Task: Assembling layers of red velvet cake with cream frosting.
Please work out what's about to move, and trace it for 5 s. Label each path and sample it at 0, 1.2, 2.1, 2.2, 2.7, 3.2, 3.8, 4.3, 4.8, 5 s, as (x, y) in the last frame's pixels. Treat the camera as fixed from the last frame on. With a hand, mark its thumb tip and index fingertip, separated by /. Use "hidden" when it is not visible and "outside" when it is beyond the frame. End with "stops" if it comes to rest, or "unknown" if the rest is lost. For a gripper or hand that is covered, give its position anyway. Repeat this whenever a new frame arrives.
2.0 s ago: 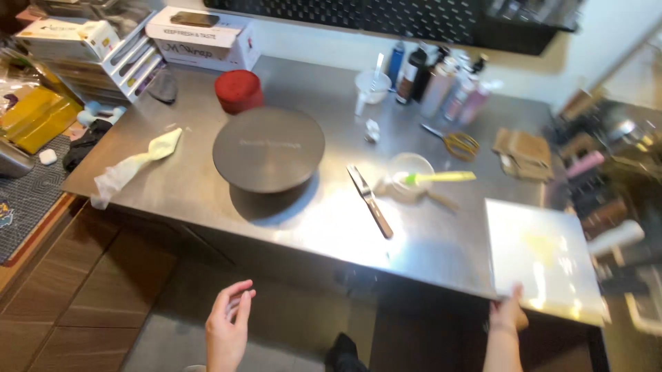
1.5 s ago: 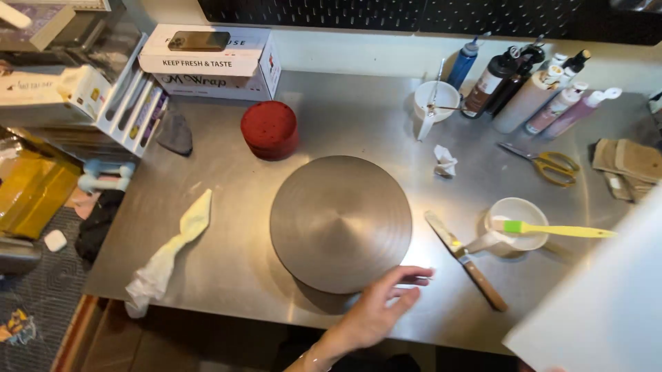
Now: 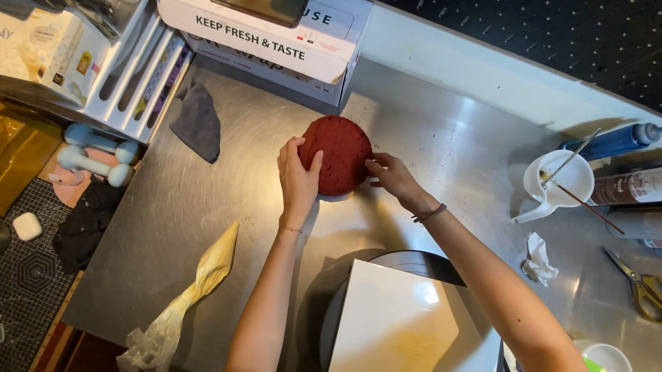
white square cake board: (416, 325) (416, 325) (416, 325) (416, 325) (416, 325) (416, 325) (408, 360) (406, 365) outside outside
red velvet cake layer: hidden (363, 163) (424, 353) (425, 352) (429, 363) (426, 362) (422, 368) (422, 368) outside outside
dark red velvet cake layer: (335, 154) (436, 200) stops
round grey cake turntable: (411, 325) (411, 325) (411, 325) (411, 325) (411, 325) (411, 325) (412, 354) (410, 355) (418, 359) (418, 359)
left hand: (322, 155)/(302, 141) (366, 158)/(338, 139) (413, 329)/(398, 299) (414, 330)/(400, 304) outside/(407, 315) outside/(393, 320) (380, 339)/(388, 305) (357, 256)/(354, 236) outside/(414, 339) outside/(425, 367)
right hand: (368, 162)/(367, 159) (481, 183)/(482, 170) (465, 368)/(474, 346) (460, 365)/(474, 347) outside/(496, 364) outside/(477, 371) outside outside outside/(481, 366) outside/(444, 366)

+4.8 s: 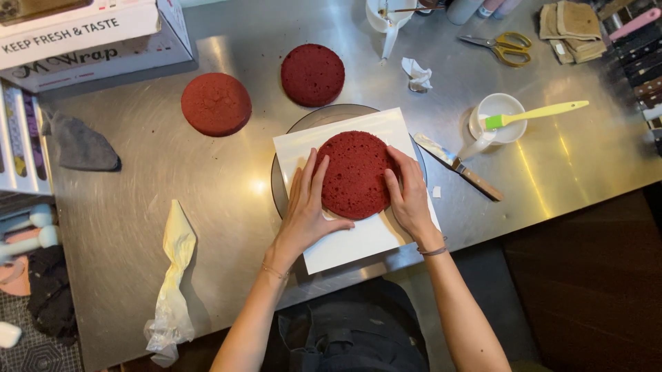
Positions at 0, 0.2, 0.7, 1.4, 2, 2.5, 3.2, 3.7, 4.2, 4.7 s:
red velvet cake layer: (356, 175) (352, 178) (371, 187) stops
white plastic measuring cup: (500, 119) (500, 119) (500, 119) (534, 115) (381, 168) (272, 167) (279, 171) (289, 172) (329, 159) (273, 174)
yellow and green pastry brush: (534, 113) (534, 113) (534, 113) (582, 86) (463, 130) (402, 110) (407, 117) (426, 153) (387, 126) (425, 121)
left hand: (355, 233)/(326, 154) (364, 231)/(348, 169) (482, 201)/(470, 171) (548, 153)/(521, 148) (411, 209)/(380, 212) (304, 208)/(282, 224) (309, 210)/(290, 228) (318, 210)/(299, 228) (348, 204)/(324, 221) (307, 211)/(288, 228)
right hand: (386, 172)/(389, 148) (368, 194)/(367, 167) (525, 139)/(534, 131) (589, 86)/(574, 81) (438, 137)/(434, 135) (406, 95)/(399, 106) (402, 108)/(398, 113) (425, 141)/(420, 146) (371, 124)/(368, 130) (426, 109)/(415, 120)

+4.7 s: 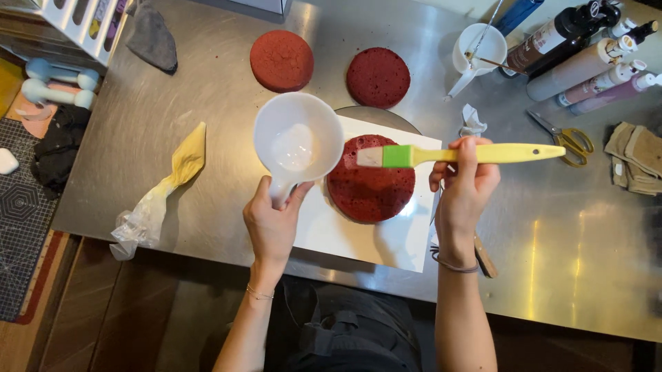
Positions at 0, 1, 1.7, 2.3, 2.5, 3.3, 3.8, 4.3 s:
white plastic measuring cup: (298, 137) (289, 142) (301, 145) (353, 158) (330, 152) (302, 153) (318, 150) (356, 155)
yellow and green pastry brush: (457, 155) (406, 141) (435, 196) (420, 167) (477, 195) (444, 223) (445, 191) (436, 171)
left hand: (311, 185)/(288, 191) (304, 189)/(280, 198) (310, 193)/(286, 201) (349, 208)/(322, 207) (335, 201)/(311, 196) (311, 201)/(290, 206) (322, 198)/(296, 204) (353, 205)/(326, 209)
right hand: (463, 143)/(448, 150) (399, 134)/(396, 135) (428, 184)/(422, 187) (402, 156)/(404, 161) (461, 181)/(450, 184) (436, 210)/(433, 212) (443, 182)/(437, 182) (423, 155)/(421, 160)

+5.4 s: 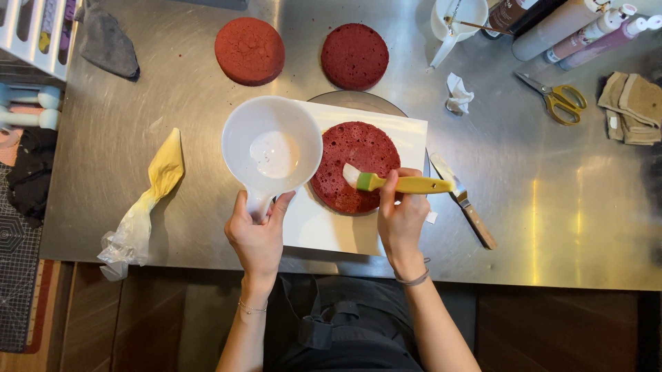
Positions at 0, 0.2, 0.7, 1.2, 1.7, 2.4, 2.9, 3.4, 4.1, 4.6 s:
white plastic measuring cup: (272, 146) (271, 148) (235, 141) (220, 140) (220, 129) (505, 172) (551, 169) (526, 168) stops
yellow and green pastry brush: (398, 184) (423, 205) (452, 184) (409, 149) (404, 152) (595, 201) (586, 188) hidden hidden hidden
left hand: (291, 193)/(270, 201) (291, 194)/(269, 203) (263, 189)/(247, 189) (241, 165)/(230, 178) (236, 166)/(221, 175) (465, 211)/(441, 202) (534, 267)/(520, 261) (352, 265)/(316, 246) outside outside
right hand: (397, 171)/(396, 174) (410, 188)/(407, 190) (442, 168)/(437, 169) (419, 134)/(416, 138) (468, 138)/(451, 135) (531, 170)/(530, 142) (562, 175)/(561, 165) unknown

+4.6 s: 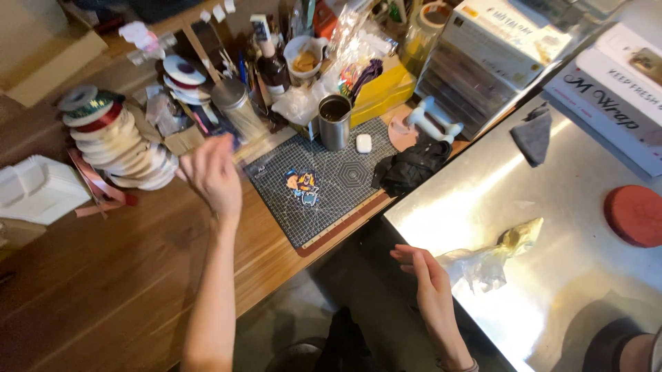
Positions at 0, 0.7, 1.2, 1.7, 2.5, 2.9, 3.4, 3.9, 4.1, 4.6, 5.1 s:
clear acetate cake collar strip: (233, 155) outside outside outside outside outside outside outside outside outside outside
left hand: (226, 148)/(225, 142) outside outside outside (590, 336)/(586, 312) (557, 325)/(555, 317) (613, 301)/(619, 305) outside outside outside outside
right hand: (421, 250)/(399, 247) outside outside outside outside outside outside outside outside outside outside

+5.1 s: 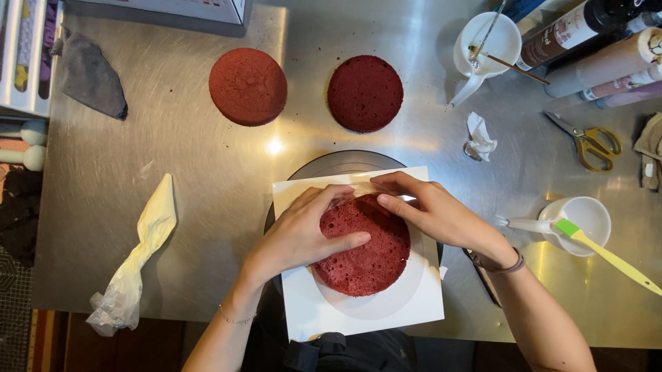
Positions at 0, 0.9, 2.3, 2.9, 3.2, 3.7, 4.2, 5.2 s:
clear acetate cake collar strip: (364, 308) (365, 310) (366, 302) (365, 301) (366, 301) (350, 247) stops
piping bag of cream frosting: (139, 254) (139, 254) (139, 254) (139, 254) (139, 254) (139, 254) (150, 236) (218, 274)
grey cloth: (92, 75) (92, 75) (92, 75) (92, 75) (92, 75) (92, 75) (92, 75) (254, 217)
left hand: (366, 243)/(347, 188) (348, 217)/(342, 186) (349, 216)/(344, 188) (349, 210)/(344, 192) (344, 203)/(339, 198) (191, 193)/(160, 170) (143, 200)/(147, 192) (226, 237)/(239, 211)
right hand: (383, 199)/(376, 184) (364, 214)/(354, 183) (364, 198)/(354, 185) (368, 191)/(357, 184) (368, 193)/(358, 186) (521, 195)/(464, 164) (145, 241)/(162, 213) (189, 285)/(212, 264)

